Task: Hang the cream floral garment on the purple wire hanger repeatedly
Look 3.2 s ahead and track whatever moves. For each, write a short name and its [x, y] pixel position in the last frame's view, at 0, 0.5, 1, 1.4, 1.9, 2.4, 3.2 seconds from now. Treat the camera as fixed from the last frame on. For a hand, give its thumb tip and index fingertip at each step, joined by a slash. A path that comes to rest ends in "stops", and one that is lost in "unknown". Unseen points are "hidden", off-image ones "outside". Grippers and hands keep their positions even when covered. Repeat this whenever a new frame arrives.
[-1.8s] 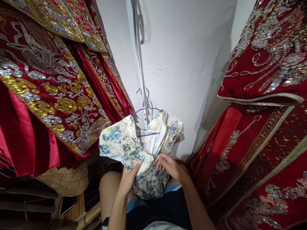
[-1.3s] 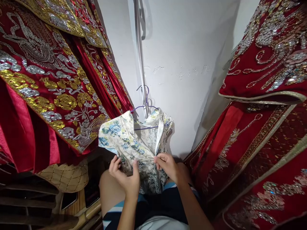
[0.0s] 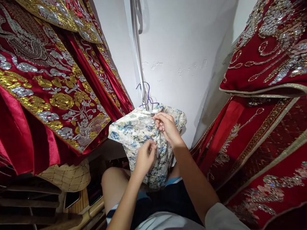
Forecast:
cream floral garment: [145, 137] [149, 144] [154, 138] [162, 138] [158, 169] [155, 162] [147, 151]
purple wire hanger: [145, 105] [145, 105] [145, 105] [145, 105] [145, 105] [145, 105] [152, 113]
left hand: [155, 146]/[157, 146] [140, 107]/[141, 109] unknown
right hand: [155, 115]/[154, 118] [153, 125]/[152, 128] [157, 143]/[157, 147] [169, 145]/[170, 148] [157, 148]/[156, 156] [158, 131]/[156, 126] [166, 127]/[166, 128]

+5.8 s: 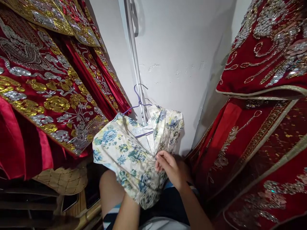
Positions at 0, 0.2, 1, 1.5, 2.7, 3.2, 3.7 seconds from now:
cream floral garment: [140, 157] [138, 155] [142, 145] [144, 142] [155, 148] [158, 168] [146, 153]
right hand: [157, 156]/[157, 160] [150, 158]/[152, 161] [148, 162]/[143, 167] [145, 115]/[142, 119] [156, 153]/[157, 160] [157, 153]/[156, 150] [155, 126]/[153, 126]

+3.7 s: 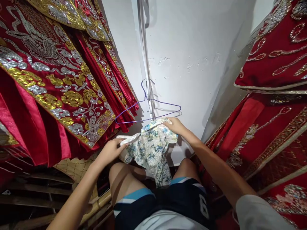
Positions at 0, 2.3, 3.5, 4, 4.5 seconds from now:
cream floral garment: [153, 148] [151, 141] [124, 179] [153, 137] [151, 146]
purple wire hanger: [148, 108] [149, 103] [117, 146] [148, 100] [149, 110]
left hand: [129, 144]/[128, 147] [105, 120]/[119, 117] [139, 126]/[140, 129] [132, 137]/[136, 134] [153, 157]/[148, 149]
right hand: [163, 122]/[161, 123] [188, 109]/[184, 112] [164, 127]/[163, 132] [194, 109]/[192, 109] [178, 142]/[177, 149]

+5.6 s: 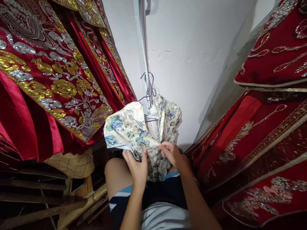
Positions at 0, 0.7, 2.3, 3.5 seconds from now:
cream floral garment: [145, 137] [148, 133] [160, 137] [153, 144]
left hand: [145, 150]/[135, 147] [155, 151]/[156, 154] unknown
right hand: [159, 144]/[160, 153] [157, 131]/[155, 137] [162, 138]/[161, 143] [168, 117]/[170, 121]

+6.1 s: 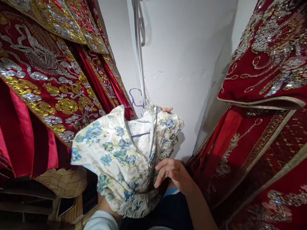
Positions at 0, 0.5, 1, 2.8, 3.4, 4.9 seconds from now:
cream floral garment: hidden [135, 162] [136, 155] [144, 145] [156, 167] [148, 151]
right hand: [170, 174]/[155, 172] [156, 160]/[159, 169] [146, 169]/[149, 176] [149, 152]/[148, 158] [154, 158]/[150, 157] [170, 121]/[173, 112]

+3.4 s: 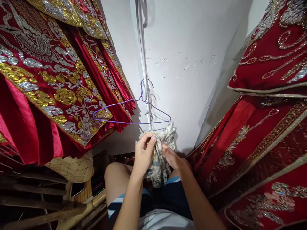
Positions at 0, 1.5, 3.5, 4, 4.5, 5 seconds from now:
cream floral garment: [159, 157] [151, 142] [112, 175] [147, 138] [147, 143] [143, 144]
purple wire hanger: [138, 111] [147, 107] hidden [143, 100] [149, 107] [149, 107]
left hand: [155, 137]/[156, 139] [129, 117]/[122, 121] unknown
right hand: [157, 148]/[153, 148] [173, 112]/[177, 103] [166, 128]/[161, 132] [181, 104]/[179, 110] [170, 142]/[168, 146] [153, 152]/[155, 158]

